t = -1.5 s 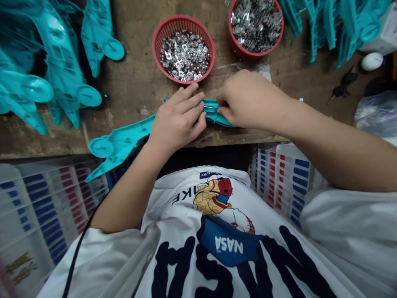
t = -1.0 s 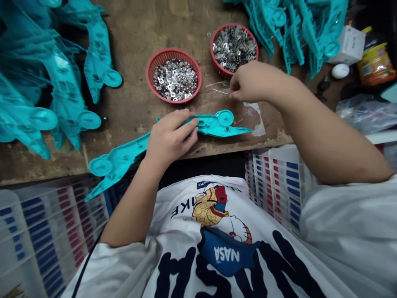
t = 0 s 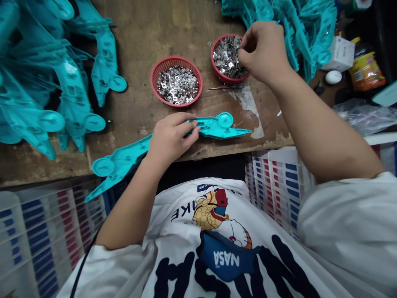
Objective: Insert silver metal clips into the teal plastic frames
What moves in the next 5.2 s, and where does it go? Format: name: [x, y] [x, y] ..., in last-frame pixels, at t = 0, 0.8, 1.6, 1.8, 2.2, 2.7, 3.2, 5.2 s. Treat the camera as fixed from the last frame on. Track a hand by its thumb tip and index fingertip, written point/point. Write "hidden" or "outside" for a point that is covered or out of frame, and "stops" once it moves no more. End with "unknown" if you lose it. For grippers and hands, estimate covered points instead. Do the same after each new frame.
teal plastic frame: [174, 134] [175, 134] [179, 134] [180, 134] [176, 134] [173, 131] [177, 130] [166, 132]
small blue-handled screwdriver: [225, 88] [225, 88] [225, 88] [225, 88] [225, 88] [215, 90] [196, 124] [225, 97]
silver metal clip: [239, 50] [216, 83] [198, 121] [198, 122] hidden hidden hidden hidden
left hand: [197, 128]/[197, 129] [197, 127]/[197, 130] [195, 130]/[197, 129] [195, 129]/[197, 129] [197, 137]/[200, 116] [188, 132]/[187, 114] [181, 134]/[184, 112] [161, 139]/[159, 118]
right hand: [243, 52]/[238, 50] [218, 89]/[214, 83] [203, 124]/[201, 127] [201, 124]/[200, 127] [232, 86]/[224, 84] [215, 95]/[217, 99] [202, 125]/[198, 127] [200, 140]/[184, 115]

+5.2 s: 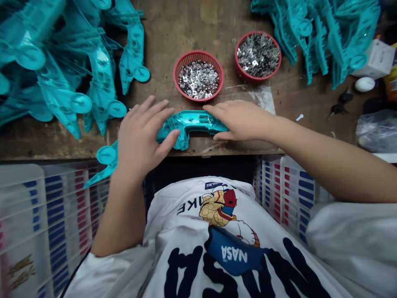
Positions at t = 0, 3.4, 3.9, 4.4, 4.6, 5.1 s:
stack of teal plastic frames: [284, 25] [284, 25] [284, 25] [284, 25] [284, 25] outside
left hand: [179, 130]/[178, 110] [186, 143]/[194, 138] [192, 139]/[195, 138] [199, 139]/[197, 138] [199, 140]/[198, 140] [194, 140]/[196, 140]

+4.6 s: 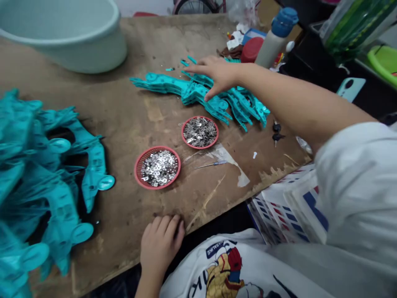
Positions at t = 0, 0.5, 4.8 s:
stack of teal plastic frames: [189, 91] [188, 93] [342, 205]
left hand: [179, 219]/[179, 219] [175, 221]/[177, 220] [173, 216]/[173, 212]
right hand: [206, 101]/[188, 70] [195, 104]/[189, 96] [270, 112]/[263, 104]

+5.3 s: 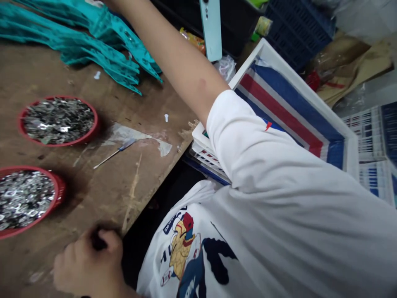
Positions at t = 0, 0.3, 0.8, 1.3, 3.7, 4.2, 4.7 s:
stack of teal plastic frames: [76, 48] [76, 48] [78, 49] [96, 72] hidden [242, 139] [243, 139]
left hand: [105, 230]/[101, 233] [103, 231]/[102, 230] [104, 237]/[103, 236] [107, 236]/[103, 235] [105, 240]/[100, 235] unknown

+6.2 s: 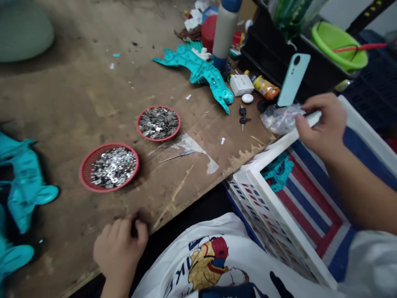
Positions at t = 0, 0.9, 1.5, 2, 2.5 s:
stack of teal plastic frames: [198, 70] [217, 71] [220, 74] [212, 82] [210, 84]
right hand: [291, 119]/[295, 113] [201, 76]/[201, 65] [212, 83]/[206, 72] [202, 91]/[199, 76] [196, 93]/[194, 79]

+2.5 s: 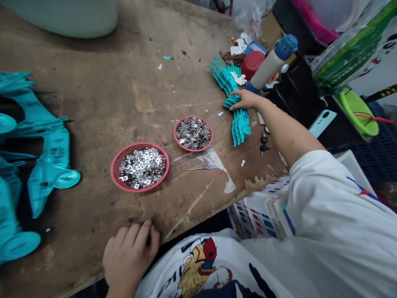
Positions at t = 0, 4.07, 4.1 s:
stack of teal plastic frames: [234, 101] [313, 243] [313, 243]
right hand: [227, 110]/[227, 96] [333, 212]/[326, 200] [337, 210]/[330, 204]

